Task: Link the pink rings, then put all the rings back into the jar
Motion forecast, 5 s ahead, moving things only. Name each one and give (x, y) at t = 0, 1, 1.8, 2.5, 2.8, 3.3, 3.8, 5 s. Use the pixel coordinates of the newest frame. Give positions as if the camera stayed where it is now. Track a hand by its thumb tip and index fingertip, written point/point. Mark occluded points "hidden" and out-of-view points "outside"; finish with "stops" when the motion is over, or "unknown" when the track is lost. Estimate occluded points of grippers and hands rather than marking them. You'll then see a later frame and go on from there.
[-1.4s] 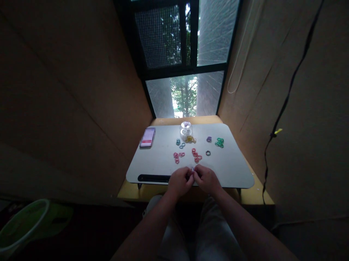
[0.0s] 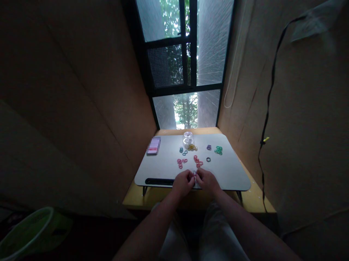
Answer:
small pink-purple rings: (195, 173) (195, 173) (194, 173) (194, 171) (194, 173) (194, 173) (194, 172) (179, 150)
left hand: (193, 177)/(192, 179) (193, 177)/(193, 178) (193, 176)/(192, 177) (193, 173)/(195, 172) (193, 173)/(193, 173) (191, 173)/(191, 171) (192, 171)/(190, 171) (181, 147)/(180, 146)

